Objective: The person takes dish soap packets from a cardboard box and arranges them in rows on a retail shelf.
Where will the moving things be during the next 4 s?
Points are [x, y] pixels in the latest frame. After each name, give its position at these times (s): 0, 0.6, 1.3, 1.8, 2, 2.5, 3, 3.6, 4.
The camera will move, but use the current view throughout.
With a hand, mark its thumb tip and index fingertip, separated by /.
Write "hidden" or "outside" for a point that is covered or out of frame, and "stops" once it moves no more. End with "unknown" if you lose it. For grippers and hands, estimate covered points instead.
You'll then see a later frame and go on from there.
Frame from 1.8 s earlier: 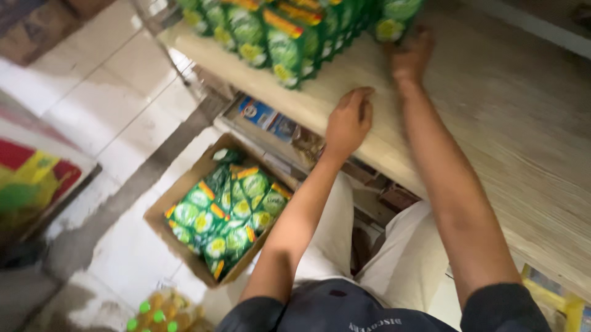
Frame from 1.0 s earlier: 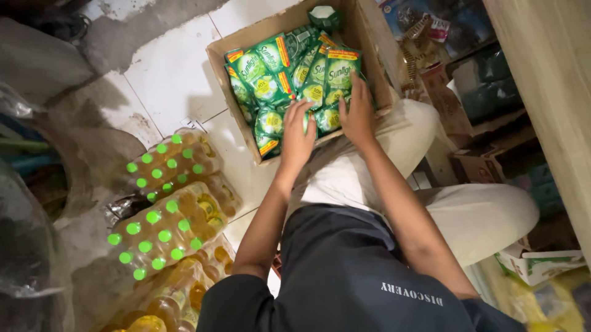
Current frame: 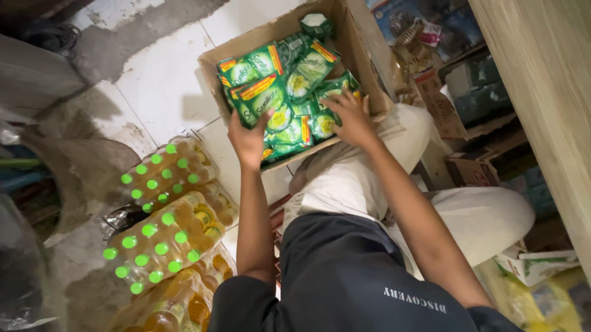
green Sunlight dish soap packet: [266, 99] [266, 99] [266, 99] [266, 99] [266, 99] [263, 86] [272, 83] [304, 91] outside
green Sunlight dish soap packet: hidden hidden hidden hidden hidden [238, 73] [252, 74] [270, 68] [494, 69]
green Sunlight dish soap packet: [244, 104] [273, 103] [304, 108] [325, 112] [328, 112] [323, 111] [334, 115] [348, 120] outside
green Sunlight dish soap packet: [336, 95] [336, 107] [368, 112] [365, 119] [365, 119] [363, 120] [356, 123] [379, 135] outside
green Sunlight dish soap packet: [266, 104] [295, 98] [346, 91] [342, 98] [343, 94] [339, 93] [336, 96] [363, 102] outside
left hand: [271, 110]/[254, 101] [302, 108]/[285, 96] [345, 108]/[335, 94] [291, 139]/[280, 114] [291, 144]/[281, 122] [268, 83]/[250, 77] [278, 77]/[238, 73] [296, 78]/[269, 49] [524, 113]/[553, 35]
right hand: [335, 125]/[325, 99] [346, 112]/[349, 107] [355, 117]/[356, 99] [353, 118]/[355, 101] [351, 116]/[353, 98] [348, 117]/[352, 102] [344, 120]/[348, 103] [372, 128]/[375, 110] outside

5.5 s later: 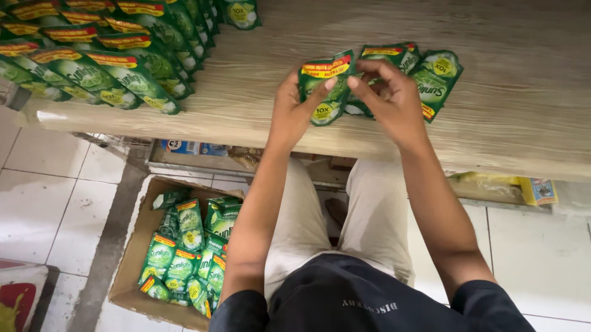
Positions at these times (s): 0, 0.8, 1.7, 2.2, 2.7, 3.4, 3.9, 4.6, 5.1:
green Sunlight dish soap packet: [325, 89] [322, 101] [266, 58] [225, 5] outside outside stops
green Sunlight dish soap packet: [380, 66] [380, 66] [380, 66] [380, 66] [380, 66] [361, 81] [331, 105] [333, 101] [296, 75]
left hand: [332, 82]/[330, 68] [305, 113]/[303, 106] [233, 78]/[224, 65] [246, 83]/[229, 67] [250, 85]/[232, 68] [249, 87]/[243, 76] [307, 141]/[309, 130] [307, 108]/[313, 97] [242, 84]/[231, 64]
right hand: [351, 83]/[354, 68] [333, 126]/[337, 111] [270, 89]/[286, 55] [237, 42]/[248, 16] [233, 36]/[244, 17] [343, 99]/[356, 76] [345, 133]/[336, 121] [348, 109]/[353, 104] [293, 104]/[306, 97]

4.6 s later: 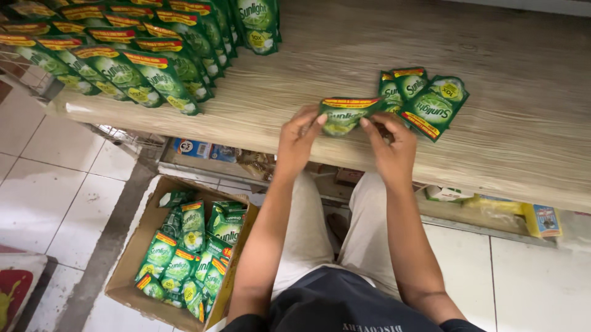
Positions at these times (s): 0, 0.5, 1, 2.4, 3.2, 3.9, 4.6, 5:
green Sunlight dish soap packet: [348, 115] [313, 89] [255, 34] [251, 16] stops
green Sunlight dish soap packet: [390, 92] [390, 92] [390, 92] [390, 92] [403, 87] [392, 99] [401, 103] [336, 93]
left hand: [324, 119]/[330, 110] [264, 93]/[256, 74] [259, 100]/[243, 77] [263, 98]/[252, 75] [271, 90]/[270, 79] [364, 122]/[364, 106] [356, 125]/[350, 107] [316, 103]/[310, 83]
right hand: [362, 123]/[367, 119] [310, 116]/[323, 110] [259, 66]/[268, 59] [269, 65]/[272, 43] [374, 133]/[386, 113] [377, 152]/[383, 129] [387, 136]/[385, 130] [356, 113]/[355, 111]

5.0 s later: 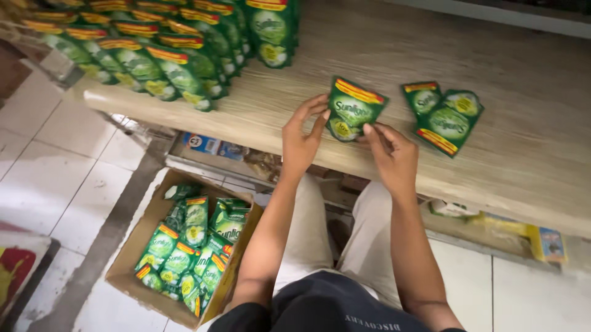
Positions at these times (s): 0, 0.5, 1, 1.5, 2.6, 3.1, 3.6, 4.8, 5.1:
green Sunlight dish soap packet: [351, 111] [300, 92] [259, 53] [260, 47] [265, 39] stops
green Sunlight dish soap packet: [451, 122] [451, 122] [451, 122] [451, 122] [403, 128] [389, 125] [358, 123] [292, 100] [259, 56]
left hand: [327, 116]/[323, 97] [271, 110]/[255, 88] [273, 111]/[255, 91] [276, 108]/[264, 90] [280, 106]/[280, 97] [297, 123]/[289, 100] [349, 167]/[333, 137] [243, 114]/[237, 94] [255, 119]/[228, 93]
right hand: [366, 129]/[366, 126] [301, 119]/[309, 112] [265, 80]/[276, 70] [274, 81]/[282, 61] [357, 164]/[373, 140] [391, 163]/[416, 138] [354, 168]/[365, 144] [292, 124]/[292, 121] [268, 75]/[272, 82]

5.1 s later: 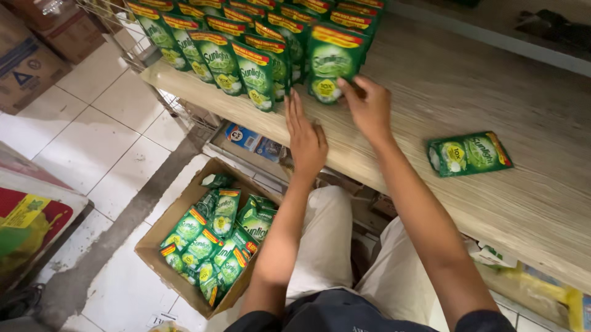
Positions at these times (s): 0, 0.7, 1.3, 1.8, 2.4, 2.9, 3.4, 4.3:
green Sunlight dish soap packet: [468, 153] [468, 153] [468, 153] [468, 153] [468, 153] [468, 153] [470, 149] [434, 145]
left hand: [314, 123]/[296, 94] [317, 121]/[310, 97] [318, 120]/[315, 97] [319, 121]/[319, 101] [320, 122]/[324, 106] [327, 121]/[330, 105] [392, 140]/[406, 124] [431, 141]/[426, 138]
right hand: [339, 83]/[341, 91] [331, 93]/[340, 88] [328, 93]/[348, 71] [327, 86]/[345, 75] [335, 82]/[340, 86] [374, 93]/[394, 78] [433, 169]/[452, 147] [444, 169]/[456, 155]

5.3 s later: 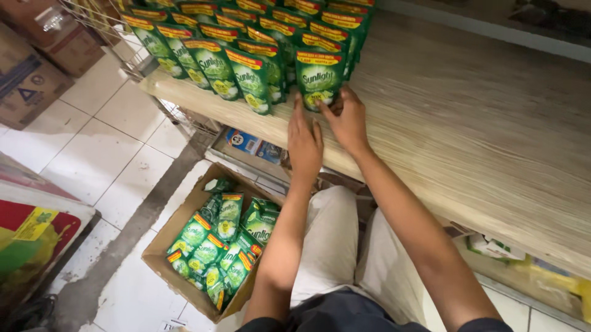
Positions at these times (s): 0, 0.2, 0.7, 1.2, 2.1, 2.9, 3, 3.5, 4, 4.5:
green Sunlight dish soap packet: hidden hidden hidden hidden [251, 243] [244, 250] [241, 251] [240, 232] [239, 226] [238, 226]
green Sunlight dish soap packet: hidden hidden hidden hidden [243, 268] [215, 262] [216, 260] [237, 258] [238, 251] [238, 244]
left hand: [315, 120]/[297, 96] [316, 121]/[300, 96] [317, 119]/[305, 95] [304, 183]/[280, 154] [252, 252]/[229, 241] [226, 267]/[226, 268] [217, 265]/[211, 258] [232, 242]/[225, 234] [236, 249]/[224, 239] [222, 224]/[200, 219]
right hand: [316, 101]/[330, 93] [316, 99]/[330, 94] [329, 91]/[328, 97] [307, 135]/[307, 121] [266, 236]/[259, 226] [260, 248]/[259, 235] [256, 240]/[252, 227] [243, 245]/[242, 228] [245, 242]/[246, 231] [249, 231]/[250, 226]

